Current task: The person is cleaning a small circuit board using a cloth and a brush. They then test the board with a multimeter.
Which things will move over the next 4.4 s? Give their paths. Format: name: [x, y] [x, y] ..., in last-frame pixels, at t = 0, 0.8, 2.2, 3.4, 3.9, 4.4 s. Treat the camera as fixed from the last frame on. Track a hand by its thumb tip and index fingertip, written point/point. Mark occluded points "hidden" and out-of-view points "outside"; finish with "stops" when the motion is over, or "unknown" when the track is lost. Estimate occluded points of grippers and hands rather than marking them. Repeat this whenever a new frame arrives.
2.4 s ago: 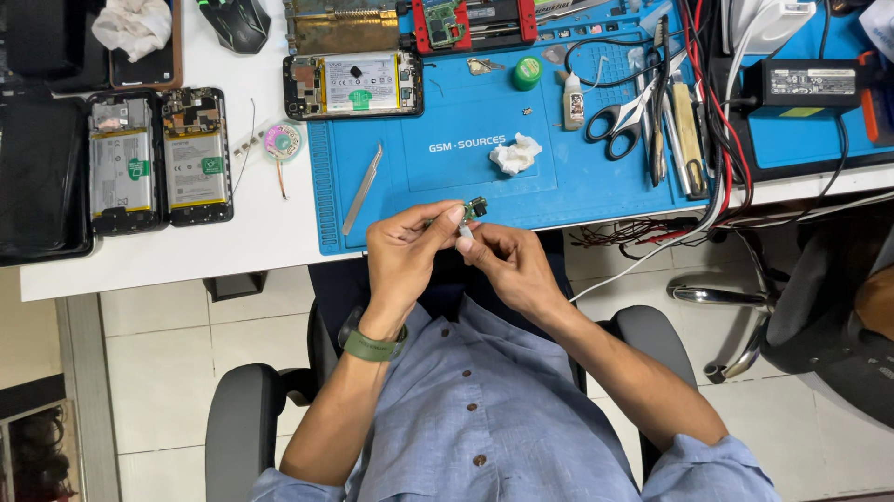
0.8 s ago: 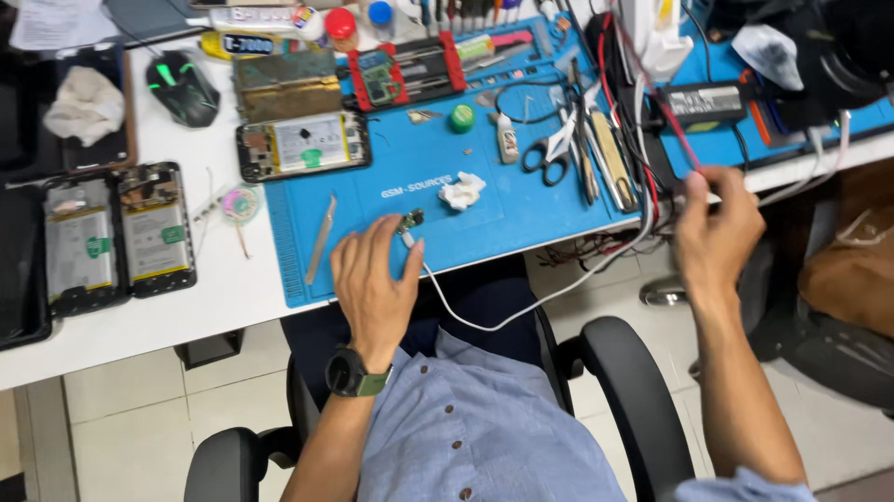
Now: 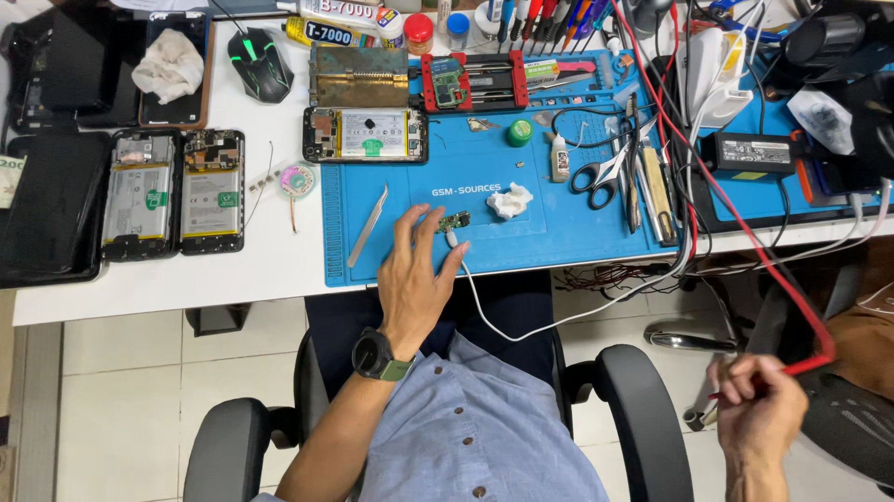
red multimeter probe: [779, 374] [522, 209] [552, 204] [463, 206] [459, 208] [670, 263]
black multimeter probe: [754, 386] [548, 211] [440, 193] [442, 188] [441, 190] [449, 203]
left hand: [465, 243]/[442, 213] [449, 242]/[459, 205] [428, 224]/[444, 217] [448, 225]/[444, 221] stops
right hand: [758, 361]/[738, 373] [494, 202]/[477, 187] [519, 206]/[494, 188] [444, 205]/[448, 200] [445, 209]/[442, 197] [714, 235]/[616, 234]

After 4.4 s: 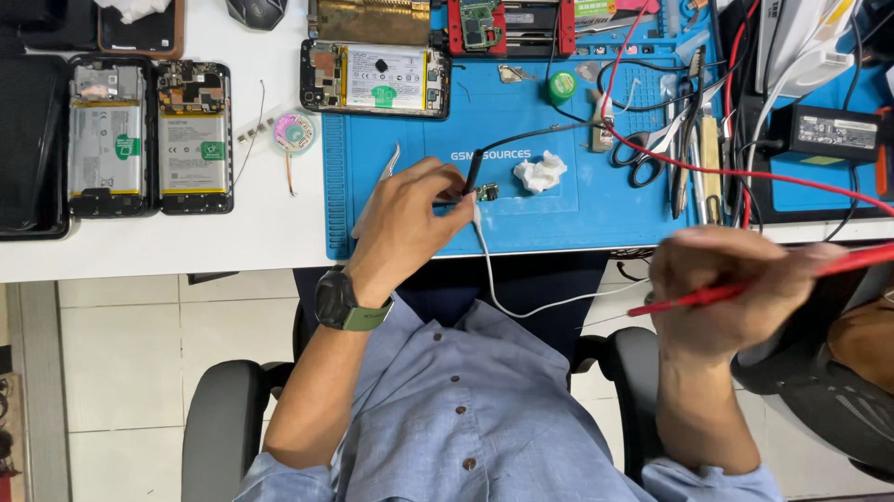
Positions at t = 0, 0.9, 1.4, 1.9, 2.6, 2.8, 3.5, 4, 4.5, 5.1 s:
red multimeter probe: [747, 287] [617, 283] [565, 252] [565, 251] [558, 255] [555, 255] [540, 263] [578, 262] [635, 163] [615, 143]
black multimeter probe: [472, 173] [448, 165] [444, 164] [444, 160] [444, 159] [446, 161] [449, 162] [447, 163] stops
left hand: [470, 195]/[466, 196] [465, 192]/[463, 185] [463, 192]/[462, 183] [464, 190]/[460, 180] [464, 187]/[460, 179] [465, 190]/[461, 181] [468, 191]/[465, 181] [469, 192]/[462, 181] [466, 189]/[460, 181] [464, 187]/[463, 173]
right hand: [818, 265]/[679, 239] [620, 286]/[602, 214] [523, 210]/[528, 189] [521, 210]/[522, 210] [516, 211]/[516, 213] [512, 211]/[513, 211] [497, 217]/[499, 219] [529, 207]/[524, 197] [560, 162]/[550, 170] [538, 152]/[537, 160]

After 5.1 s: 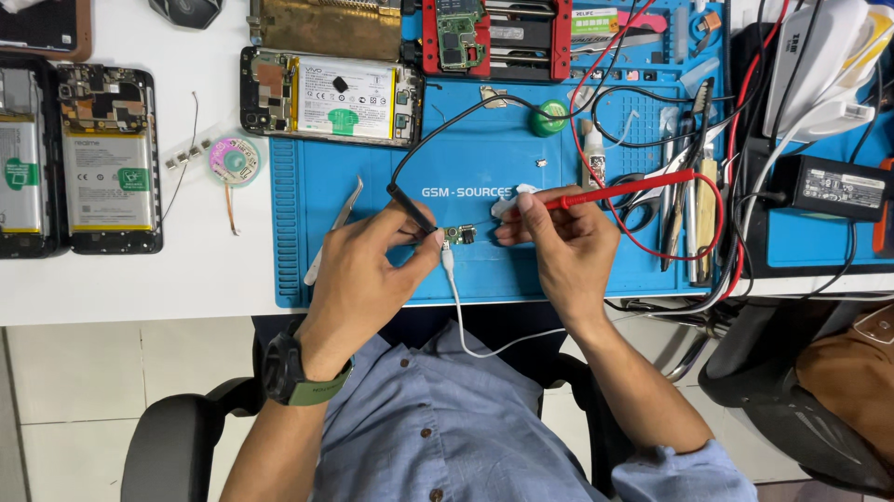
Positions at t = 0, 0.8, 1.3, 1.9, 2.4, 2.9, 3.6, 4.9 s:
red multimeter probe: [608, 192] [607, 191] [602, 189] [629, 215] [591, 273] [573, 296] [516, 339] [506, 343]
right hand: [522, 195]/[521, 202] [519, 196]/[517, 202] [520, 192]/[518, 199] [567, 195]/[558, 190] [493, 244]/[499, 231] [501, 248]/[501, 242] [472, 255]/[468, 259] [466, 261]/[462, 262]

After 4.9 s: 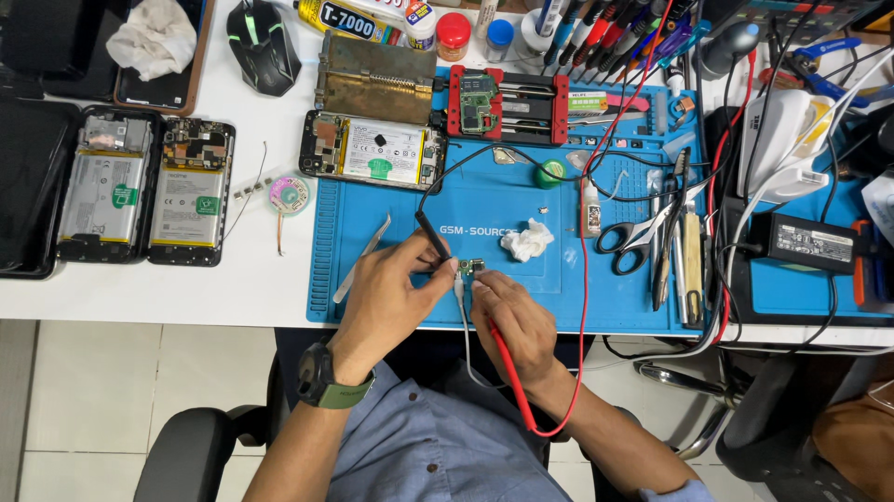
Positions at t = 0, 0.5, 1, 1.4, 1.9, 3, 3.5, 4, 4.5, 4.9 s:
red multimeter probe: [507, 364] [604, 308] [538, 329] [520, 336] [517, 332] [511, 331] [511, 336] [508, 331] [508, 338] [512, 341]
black multimeter probe: [434, 237] [431, 235] [434, 253] [437, 260] [437, 260] [438, 255] [441, 254] [439, 247] stops
right hand: [474, 289]/[471, 290] [509, 272]/[515, 262] [488, 301]/[493, 279] [481, 321]/[482, 287] [480, 309]/[487, 285] [477, 295]/[483, 281] [475, 293]/[479, 280] stops

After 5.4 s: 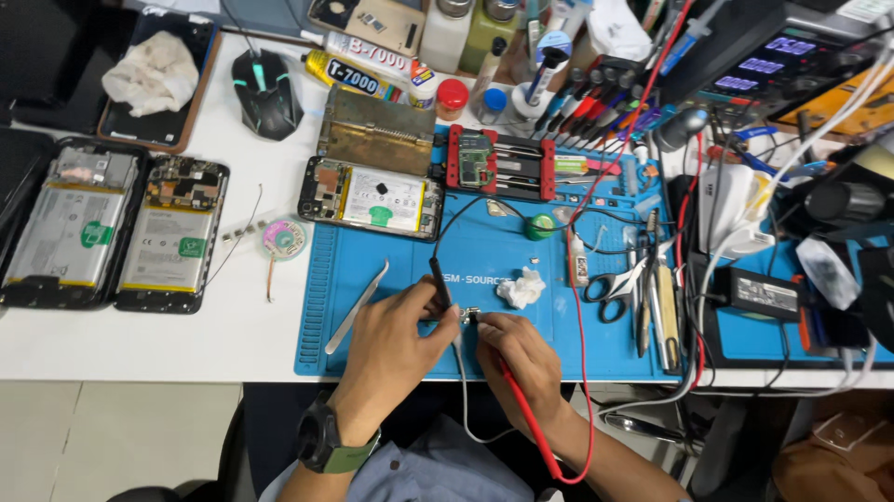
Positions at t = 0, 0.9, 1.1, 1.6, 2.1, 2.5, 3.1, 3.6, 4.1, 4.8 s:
red multimeter probe: [527, 411] [515, 408] [518, 408] [518, 413] [537, 415] [528, 412] [526, 412] [525, 411] [524, 410] [583, 348]
right hand: [480, 339]/[481, 335] [484, 341]/[485, 334] [484, 340]/[483, 335] [480, 342]/[476, 341] [493, 334]/[489, 337] [487, 331]/[483, 334] [487, 330]/[482, 333] [490, 330]/[485, 333] [489, 329]/[484, 332] [497, 317]/[499, 313]

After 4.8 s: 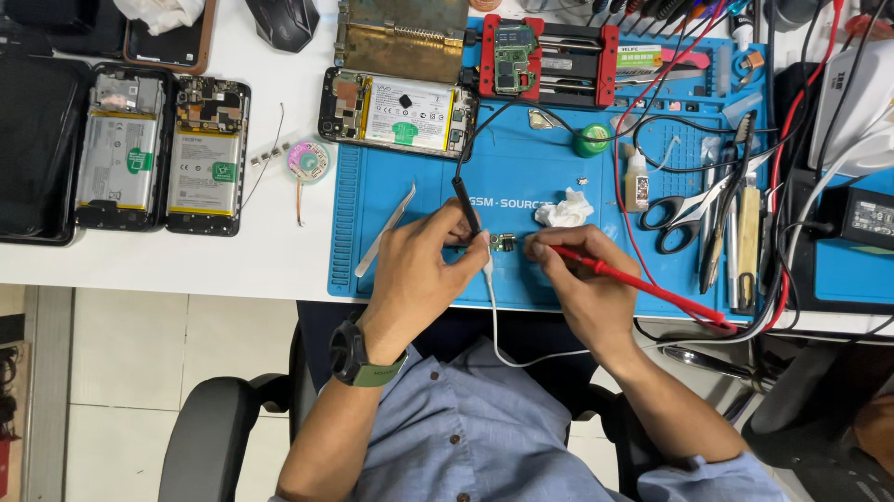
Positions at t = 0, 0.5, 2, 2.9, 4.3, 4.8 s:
red multimeter probe: [636, 282] [614, 274] [601, 276] [602, 274] [605, 274] [636, 253]

